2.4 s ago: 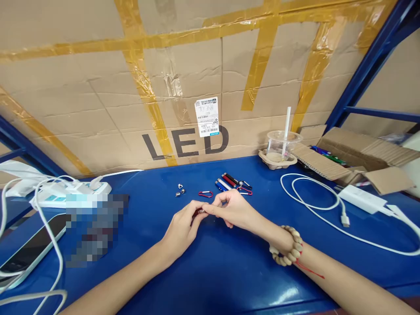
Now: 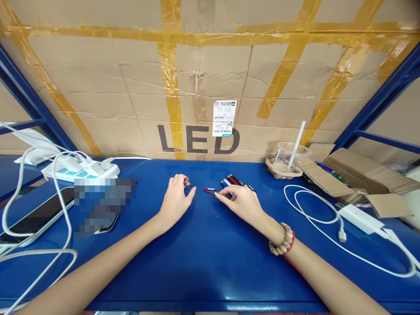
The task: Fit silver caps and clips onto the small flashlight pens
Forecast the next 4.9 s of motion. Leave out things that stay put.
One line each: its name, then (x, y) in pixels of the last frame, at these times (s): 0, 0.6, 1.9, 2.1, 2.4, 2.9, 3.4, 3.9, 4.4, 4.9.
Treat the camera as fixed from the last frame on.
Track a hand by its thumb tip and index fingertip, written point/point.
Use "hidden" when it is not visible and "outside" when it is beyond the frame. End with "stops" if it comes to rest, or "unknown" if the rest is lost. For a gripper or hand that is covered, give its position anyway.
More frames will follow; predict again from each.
red flashlight pen: (186, 182) (187, 187) (192, 192) (197, 195) (202, 198) (210, 202) (207, 202) (209, 208) (208, 207) (208, 204)
silver end cap: hidden (209, 197) (215, 191) (216, 190) (215, 193) (215, 201) (214, 200) (216, 206) stops
left hand: (193, 186)/(189, 186) (190, 191)/(191, 189) (210, 193)/(196, 194) (209, 192)/(205, 200) (207, 195)/(210, 205) (212, 203)/(219, 202) (210, 203)/(216, 201) (212, 209)/(212, 211) (213, 208)/(211, 213) (214, 205)/(219, 199)
right hand: (218, 194)/(220, 197) (212, 198)/(211, 202) (211, 198)/(209, 197) (217, 190)/(216, 190) (219, 191)/(216, 190) (214, 201)/(216, 201) (214, 203)/(215, 201) (216, 208)/(219, 212) (212, 212)/(221, 212) (213, 203)/(217, 207)

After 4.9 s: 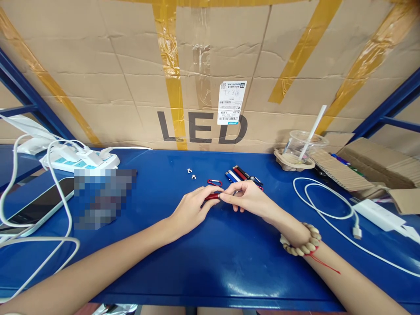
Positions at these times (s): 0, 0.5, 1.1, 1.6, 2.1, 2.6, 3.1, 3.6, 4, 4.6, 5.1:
red flashlight pen: (212, 197) (199, 187) (200, 186) (201, 186) (204, 189) (205, 193) (205, 192) (205, 192) (209, 199) (201, 186) (202, 190)
silver end cap: (220, 200) (220, 199) (226, 198) (216, 187) (217, 186) (219, 184) hidden hidden hidden hidden hidden
silver button battery: hidden (217, 175) (217, 175) (217, 175) (217, 175) (217, 175) (217, 175) (217, 175) (214, 177) (211, 180) (208, 183)
left hand: (218, 199)/(224, 192) (207, 183)/(210, 187) (207, 185)/(210, 184) (209, 185)/(211, 183) (211, 189)/(215, 187) (215, 194)/(217, 188) (214, 192)/(217, 189) (213, 190)/(216, 188) (217, 197)/(221, 199) (207, 185)/(208, 188) (211, 188)/(206, 194)
right hand: (217, 197)/(222, 200) (220, 187)/(227, 193) (228, 198)/(227, 198) (221, 195)/(218, 185) (221, 194)/(217, 191) (222, 186)/(219, 184) (219, 193)/(212, 189) (218, 188)/(217, 169) (216, 193)/(215, 177) (218, 191)/(214, 179) (217, 198)/(209, 188)

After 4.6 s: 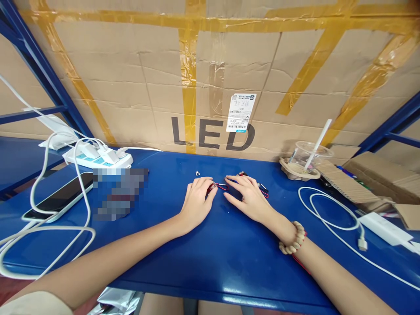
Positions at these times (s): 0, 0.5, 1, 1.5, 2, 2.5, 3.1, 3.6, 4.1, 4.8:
red flashlight pen: (211, 188) (212, 191) (208, 189) (208, 189) (209, 191) (213, 192) (215, 194) (217, 195) (220, 197) (222, 201)
silver end cap: hidden hidden hidden hidden hidden hidden (231, 182) (226, 188) (229, 194) (231, 201)
silver button battery: (222, 182) (219, 185) hidden hidden hidden hidden (209, 183) stops
left hand: (216, 187)/(217, 190) (221, 190)/(216, 196) (220, 186)/(212, 192) (220, 189)/(214, 190) (223, 194)/(217, 192) (226, 198)/(217, 196) (222, 190)/(221, 200) (226, 193)/(228, 195) (227, 197)/(232, 194) (228, 201)/(230, 206)
right hand: (226, 194)/(223, 182) (227, 199)/(219, 189) (226, 202)/(217, 194) (228, 200)/(220, 197) (228, 195)/(219, 188) (227, 197)/(222, 197) (234, 182)/(230, 183) (230, 187)/(226, 187) (230, 193)/(232, 192) (232, 203)/(236, 208)

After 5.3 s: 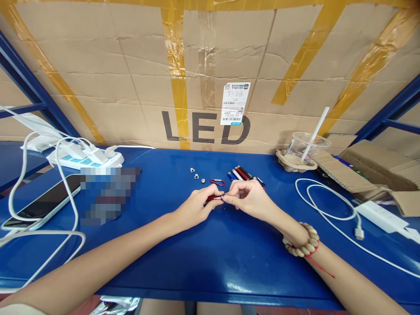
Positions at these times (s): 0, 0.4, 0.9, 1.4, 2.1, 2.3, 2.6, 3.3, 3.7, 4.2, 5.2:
silver end cap: (222, 198) (222, 194) (222, 189) (225, 197) (223, 194) (223, 193) (226, 199) (226, 197) (226, 203) (223, 197) (217, 188)
left hand: (222, 199)/(218, 203) (221, 197)/(220, 198) (219, 192)/(223, 192) (220, 198)/(217, 203) (218, 194)/(223, 192) (219, 194)/(225, 186) (223, 199)/(232, 198) (222, 196)/(223, 207) (223, 203)/(220, 207) (220, 198)/(216, 200) (219, 192)/(217, 188)
right hand: (220, 198)/(230, 202) (220, 192)/(227, 200) (224, 192)/(224, 187) (224, 201)/(231, 203) (220, 194)/(227, 199) (222, 195)/(227, 197) (224, 204)/(234, 195) (229, 198)/(225, 198) (225, 203)/(228, 204) (219, 194)/(225, 199) (226, 183)/(224, 181)

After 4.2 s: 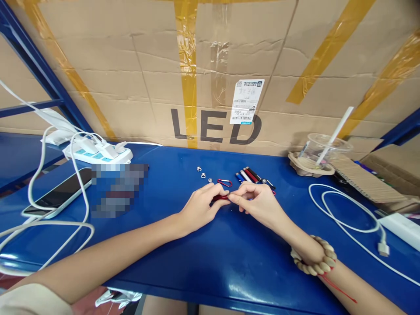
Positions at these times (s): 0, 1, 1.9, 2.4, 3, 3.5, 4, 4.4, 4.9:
red flashlight pen: (220, 198) (216, 193) (210, 183) (215, 180) (212, 185) (211, 187) (210, 184) (213, 186) (213, 189)
silver end cap: (230, 199) (225, 188) (218, 178) (219, 175) (213, 176) (214, 178) (212, 176) (216, 179) (217, 180)
red carabiner clip: (225, 182) (225, 182) (230, 178) (238, 173) (228, 184) (234, 188) (234, 190) (230, 196) (231, 189)
left hand: (228, 199)/(223, 201) (226, 193)/(225, 188) (220, 183)/(222, 180) (219, 178)/(227, 183) (227, 187)/(216, 191) (228, 188)/(216, 193) (225, 183)/(212, 189) (225, 187)/(214, 194) (227, 189)/(216, 194)
right hand: (227, 195)/(232, 200) (234, 184)/(232, 182) (236, 181)/(234, 184) (240, 175)/(235, 178) (230, 186)/(226, 190) (226, 189)/(222, 188) (227, 196)/(221, 183) (226, 200)/(221, 195) (231, 190)/(225, 190)

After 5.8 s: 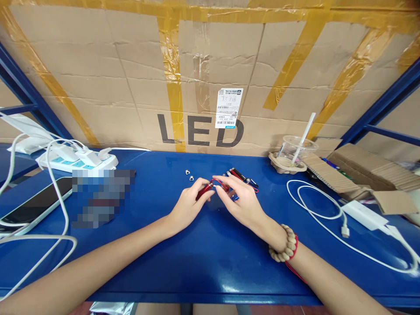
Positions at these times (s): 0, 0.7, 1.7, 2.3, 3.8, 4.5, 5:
red flashlight pen: (204, 190) (209, 187) (219, 191) (219, 193) (220, 184) (217, 182) (217, 182)
silver end cap: (212, 184) (219, 191) hidden hidden hidden hidden hidden
red carabiner clip: (220, 185) (221, 200) hidden hidden hidden (228, 199) (228, 199)
left hand: (212, 190)/(212, 188) (208, 184)/(208, 185) (200, 177)/(207, 182) (197, 176)/(206, 179) (191, 182)/(196, 175) (209, 194)/(215, 180) (188, 178)/(191, 168)
right hand: (218, 188)/(212, 176) (220, 187)/(209, 180) (214, 192)/(208, 192) (213, 193)/(208, 195) (223, 190)/(218, 185) (225, 187)/(234, 170) (219, 190)/(217, 175)

